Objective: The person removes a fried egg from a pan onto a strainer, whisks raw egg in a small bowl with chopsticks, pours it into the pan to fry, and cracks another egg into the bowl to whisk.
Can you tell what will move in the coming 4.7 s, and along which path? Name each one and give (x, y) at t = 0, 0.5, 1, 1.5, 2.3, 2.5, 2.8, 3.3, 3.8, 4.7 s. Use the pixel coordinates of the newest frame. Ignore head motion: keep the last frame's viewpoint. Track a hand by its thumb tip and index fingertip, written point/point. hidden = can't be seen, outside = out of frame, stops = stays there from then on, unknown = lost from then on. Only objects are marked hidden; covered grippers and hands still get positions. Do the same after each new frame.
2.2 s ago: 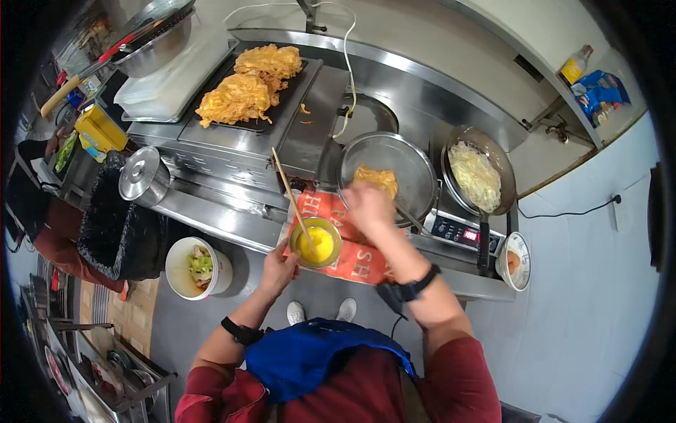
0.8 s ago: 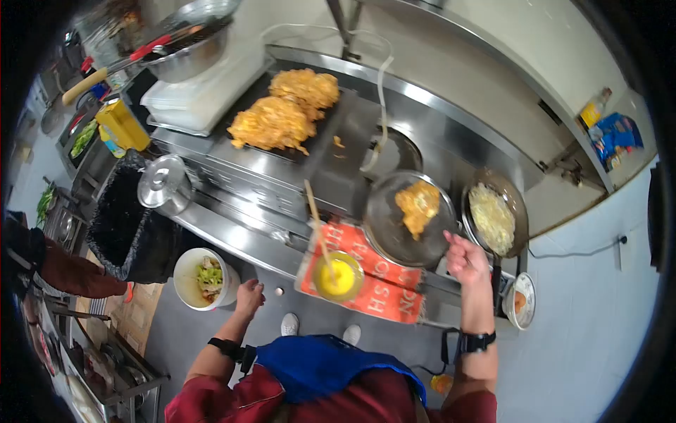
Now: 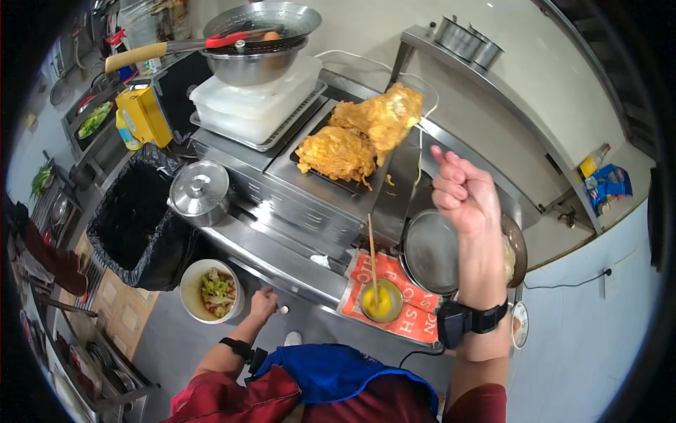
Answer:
small long-handled metal skimmer: (426, 137) (342, 144) (364, 173) (373, 161) (370, 175) (363, 140) (340, 149) (328, 167) (516, 196) (536, 257)
fried egg: (393, 116) (333, 128) (348, 148) (343, 150) stops
left hand: (275, 296)/(272, 289) (264, 298)/(261, 292) (269, 293)/(267, 287) (269, 292)/(267, 288) (274, 294)/(273, 289) (275, 295)/(274, 290) (272, 300)/(271, 296) (277, 305)/(276, 299) (283, 321)/(281, 316) (348, 359)/(347, 360)
right hand: (453, 153)/(441, 152) (362, 149)/(352, 149) (356, 199)/(351, 199) (380, 210)/(383, 186) (373, 221)/(377, 199) (370, 191)/(369, 170) (357, 188)/(354, 165) (355, 212)/(346, 188) (529, 231)/(528, 234) (536, 270)/(537, 268)

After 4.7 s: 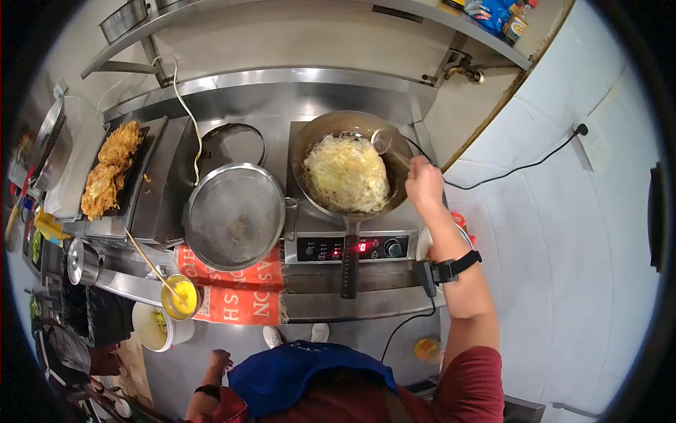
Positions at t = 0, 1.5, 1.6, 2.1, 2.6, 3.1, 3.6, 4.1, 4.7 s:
small long-handled metal skimmer: (399, 151) (381, 157) (397, 165) (389, 168) (313, 197) (348, 202) (352, 208) (352, 227) (391, 179)
fried egg: (345, 172) (331, 161) (344, 159) (366, 161) (314, 183) (330, 184) (330, 184) (330, 184) (341, 178)
left hand: (228, 353)/(231, 355) (227, 352)/(229, 354) (227, 349)/(229, 352) (227, 345)/(229, 347) (221, 346)/(223, 348) (222, 344)/(223, 346) (226, 346)/(228, 348) (221, 342)/(223, 345) (218, 342)/(220, 345)
right hand: (414, 172)/(415, 167) (402, 163)/(403, 165) (414, 163)/(416, 165) (401, 175)/(402, 172) (327, 223)/(326, 218) (374, 234)/(370, 227) (399, 256)/(395, 252) (381, 253)/(381, 247) (400, 191)/(406, 191)

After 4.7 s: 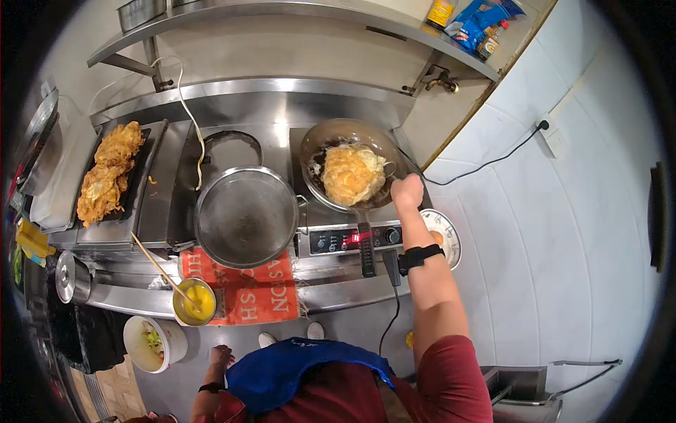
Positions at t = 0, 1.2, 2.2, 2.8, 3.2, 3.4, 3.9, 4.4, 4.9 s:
small long-handled metal skimmer: (392, 173) (388, 176) (385, 181) (388, 167) (382, 180) (378, 180) (361, 162) (373, 159) (399, 155)
fried egg: (353, 173) (347, 171) (343, 163) (344, 166) (344, 169) (345, 165) (336, 152) (342, 142) (364, 130)
right hand: (400, 183)/(404, 183) (399, 203)/(402, 198) (406, 172)/(405, 178) (398, 176)/(402, 173) (393, 163)/(392, 170) (399, 168)/(397, 172) (374, 170)/(373, 168) (386, 171)/(389, 167) (416, 169)/(419, 166)

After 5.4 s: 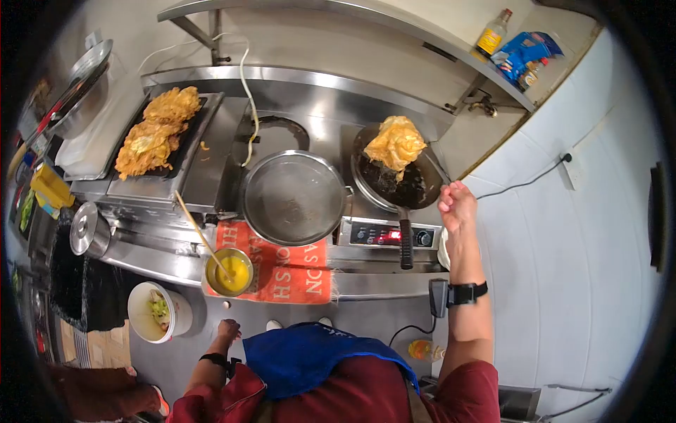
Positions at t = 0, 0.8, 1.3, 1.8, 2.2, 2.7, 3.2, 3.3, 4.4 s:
small metal bowl: (229, 272) (229, 272) (229, 272) (230, 274) (236, 271) (259, 264) (259, 260) (258, 258) (254, 267)
wooden chopsticks: (203, 237) (203, 237) (203, 237) (204, 233) (266, 241) (311, 230) (316, 244) (305, 239) (295, 251)
small long-handled metal skimmer: (434, 167) (335, 224) (324, 227) stops
fried egg: (395, 144) (295, 211) stops
left hand: (237, 326)/(238, 329) (232, 340)/(231, 337) (195, 299)/(196, 296) (215, 280)/(213, 272) (217, 282)/(216, 273) (239, 270)/(242, 261) (240, 267)/(238, 260) (238, 269)/(236, 260) (235, 280)/(233, 268)
right hand: (450, 185)/(455, 183) (351, 228)/(353, 224) (238, 232)/(244, 227) (208, 239)/(212, 232) (246, 249)/(253, 255) (284, 240)/(293, 245) (285, 247)/(293, 253) (282, 244)/(290, 249) (276, 259)/(279, 263)

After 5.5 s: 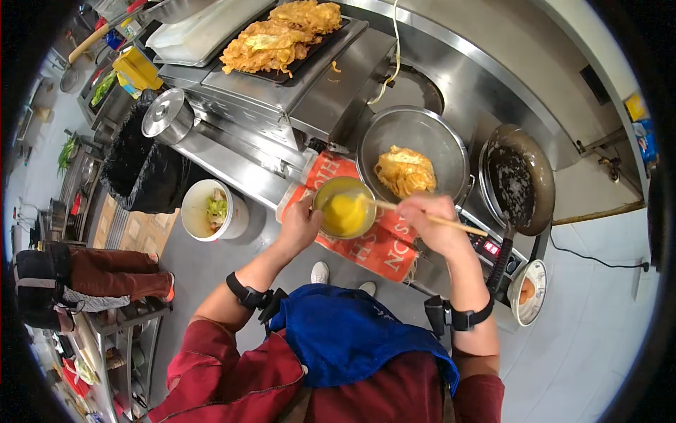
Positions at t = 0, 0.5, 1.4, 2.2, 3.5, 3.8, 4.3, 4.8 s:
small metal bowl: (344, 207) (347, 210) (349, 205) (462, 176) (538, 173) (559, 181) (564, 182) (564, 184)
wooden chopsticks: (427, 216) (414, 233) (412, 243) (537, 291) (568, 328) (567, 329) (564, 335) (563, 337)
left hand: (317, 214)/(320, 196) (319, 214)/(321, 195) (322, 206)/(322, 197) (442, 166)/(440, 160) (538, 162)/(543, 149) (556, 169)/(569, 159) (561, 170)/(574, 161) (560, 172)/(573, 165)
right hand: (395, 219)/(394, 221) (383, 224)/(383, 229) (384, 236)/(385, 236) (522, 267)/(521, 267) (574, 332)/(569, 328) (572, 334)/(568, 329) (568, 340)/(564, 335) (567, 344)/(564, 339)

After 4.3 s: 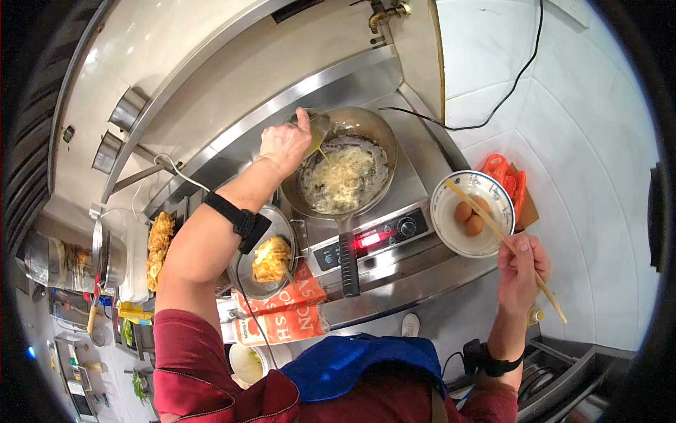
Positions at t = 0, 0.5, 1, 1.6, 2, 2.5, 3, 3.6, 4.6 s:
small metal bowl: (316, 133) (318, 134) (318, 134) (319, 133) (317, 128) (321, 130) (301, 162) (210, 311) (232, 332)
wooden chopsticks: (507, 243) (514, 242) (526, 239) (509, 228) (495, 231) (501, 231) (492, 235) (254, 319) (199, 292)
brown egg: (474, 225) (474, 225) (474, 225) hidden hidden hidden (491, 208) (250, 299) (200, 291)
left hand: (293, 139)/(296, 111) (296, 141)/(299, 113) (295, 144)/(300, 115) (291, 141)/(300, 110) (294, 137)/(299, 110) (298, 142)/(305, 113) (283, 167)/(275, 165) (203, 322)/(207, 316) (228, 343)/(230, 332)
right hand: (524, 239)/(511, 240) (532, 242)/(521, 241) (524, 236)/(526, 228) (480, 227)/(482, 218) (466, 228)/(477, 207) (476, 231)/(483, 217) (508, 183)/(477, 200) (234, 305)/(244, 285) (196, 298)/(193, 282)

